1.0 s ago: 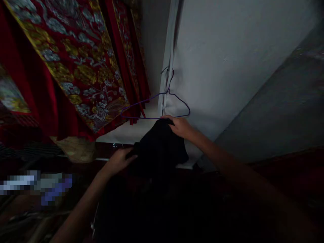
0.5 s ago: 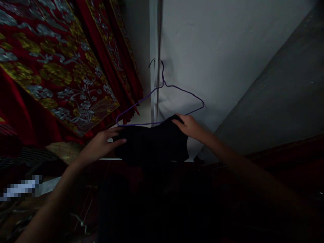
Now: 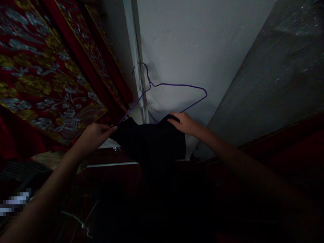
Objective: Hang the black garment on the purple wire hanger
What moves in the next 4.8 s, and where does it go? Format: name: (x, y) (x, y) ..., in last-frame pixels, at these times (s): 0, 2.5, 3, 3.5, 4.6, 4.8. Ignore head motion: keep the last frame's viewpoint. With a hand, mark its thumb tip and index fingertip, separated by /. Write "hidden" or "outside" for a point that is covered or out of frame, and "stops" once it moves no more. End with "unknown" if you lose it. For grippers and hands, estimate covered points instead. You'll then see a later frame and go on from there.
black garment: (157, 155) (158, 145) (157, 140) (123, 174) (140, 143) (147, 152)
purple wire hanger: (152, 88) (145, 90) (147, 80) (114, 108) (139, 79) (140, 89)
left hand: (117, 130)/(113, 136) (122, 108)/(124, 104) (113, 107)/(114, 98) (114, 120)/(119, 117) (79, 130)/(100, 129) (125, 151)/(124, 147)

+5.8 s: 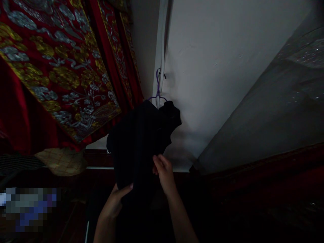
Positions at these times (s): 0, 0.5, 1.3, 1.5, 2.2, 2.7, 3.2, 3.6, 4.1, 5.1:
black garment: (139, 155) (152, 153) (152, 151) (150, 151) (156, 152) (156, 153) (155, 149) (160, 152) (160, 154) (148, 147)
left hand: (134, 183)/(131, 177) (136, 169)/(125, 162) (147, 161)/(148, 161) (146, 165)/(147, 164) (159, 172)/(162, 170) (157, 173)/(161, 173) (160, 170)/(161, 173) (152, 133)/(150, 122) (155, 116)/(156, 118) (98, 105)/(101, 109)
right hand: (153, 155)/(155, 166) (157, 163)/(158, 177) (159, 145)/(158, 142) (157, 148)/(156, 147) (162, 165)/(163, 164) (159, 164)/(159, 173) (164, 118)/(162, 122) (163, 119)/(161, 126) (159, 117)/(159, 126) (159, 142)/(160, 148)

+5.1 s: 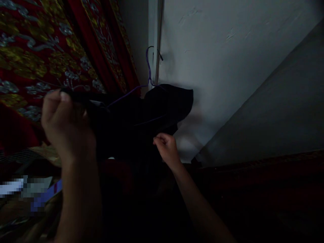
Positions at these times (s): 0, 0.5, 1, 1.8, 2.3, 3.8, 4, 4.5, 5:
black garment: (138, 145) (149, 153) (155, 182) (147, 158) (150, 163) (154, 147) (155, 147) (159, 149) (155, 147)
left hand: (69, 99)/(75, 103) (113, 145)/(116, 143) (157, 158)/(160, 159) (129, 163)/(128, 165) (117, 150)/(114, 155) (117, 103)/(120, 104) (111, 95)/(112, 97) (124, 97)/(124, 98) (114, 101)/(112, 101)
right hand: (154, 138)/(155, 145) (156, 170)/(157, 177) (167, 157)/(151, 157) (163, 116)/(156, 105) (172, 121)/(173, 125) (192, 105)/(192, 102) (201, 105)/(199, 111) unknown

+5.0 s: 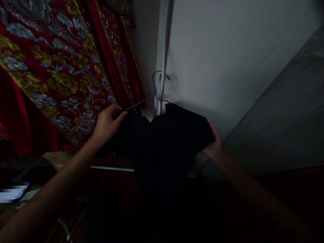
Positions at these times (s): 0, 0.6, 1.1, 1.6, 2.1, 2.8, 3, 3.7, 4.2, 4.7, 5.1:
black garment: (161, 157) (159, 166) (141, 185) (146, 187) (159, 154) (149, 161) (144, 162) (143, 168) (156, 163) (156, 164) (154, 164)
purple wire hanger: (156, 98) (112, 111) (136, 140) (152, 145) (179, 91) (164, 99) stops
left hand: (126, 113)/(124, 112) (122, 105)/(125, 112) (154, 130)/(155, 131) (166, 153)/(171, 124) (112, 129)/(129, 136) (140, 167)/(139, 161) (140, 174)/(138, 169) (128, 175)/(124, 172) (155, 191)/(156, 180) (152, 186)/(155, 187) (150, 183)/(151, 186)
right hand: (208, 119)/(196, 123) (192, 127)/(177, 135) unknown

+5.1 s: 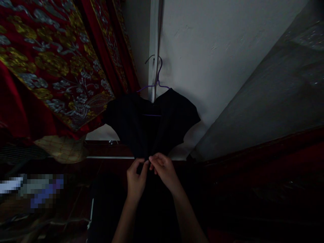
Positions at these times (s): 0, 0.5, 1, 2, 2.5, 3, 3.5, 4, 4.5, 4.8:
black garment: (150, 145) (150, 145) (150, 140) (155, 139) (154, 137) (148, 138) (158, 150) (157, 168) (151, 163) (146, 152)
left hand: (147, 161)/(148, 163) (146, 162)/(149, 161) (146, 159)/(149, 160) (155, 98)/(156, 94) (135, 84)/(137, 88) (105, 120)/(105, 124) (134, 126)/(135, 128) (156, 136)/(157, 140) (142, 161)/(143, 162) (126, 155)/(126, 154)
right hand: (149, 157)/(151, 162) (148, 158)/(149, 162) (149, 146)/(147, 152) (160, 95)/(159, 104) (153, 116)/(154, 122) (152, 131)/(153, 137) (169, 152)/(169, 158) (154, 147)/(149, 143) (154, 135)/(157, 136) (156, 115)/(154, 110)

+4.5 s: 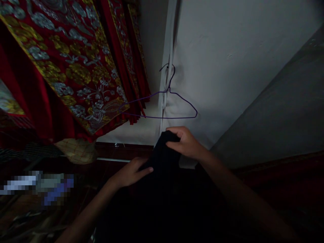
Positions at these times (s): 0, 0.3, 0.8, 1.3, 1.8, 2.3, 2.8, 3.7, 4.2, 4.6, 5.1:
black garment: (162, 172) (156, 159) (162, 157) (161, 148) (177, 143) (177, 151) (173, 144) (177, 142) (147, 172) (138, 180) (167, 146)
purple wire hanger: (168, 93) (168, 93) (168, 93) (178, 91) (173, 89) (170, 89) (171, 91) (172, 82) (145, 107) (125, 121) (158, 80)
left hand: (153, 169)/(153, 169) (136, 161)/(136, 160) (134, 138)/(128, 140) (161, 110)/(157, 110) (152, 101)/(154, 100) (145, 98)/(145, 103) (141, 104)/(141, 105) (169, 104)/(169, 93) (152, 120)/(158, 126) (131, 127)/(119, 140) (126, 121)/(131, 117)
right hand: (167, 143)/(170, 144) (167, 121)/(165, 116) (187, 121)/(192, 127) (179, 125)/(178, 129) (212, 111)/(212, 112) unknown

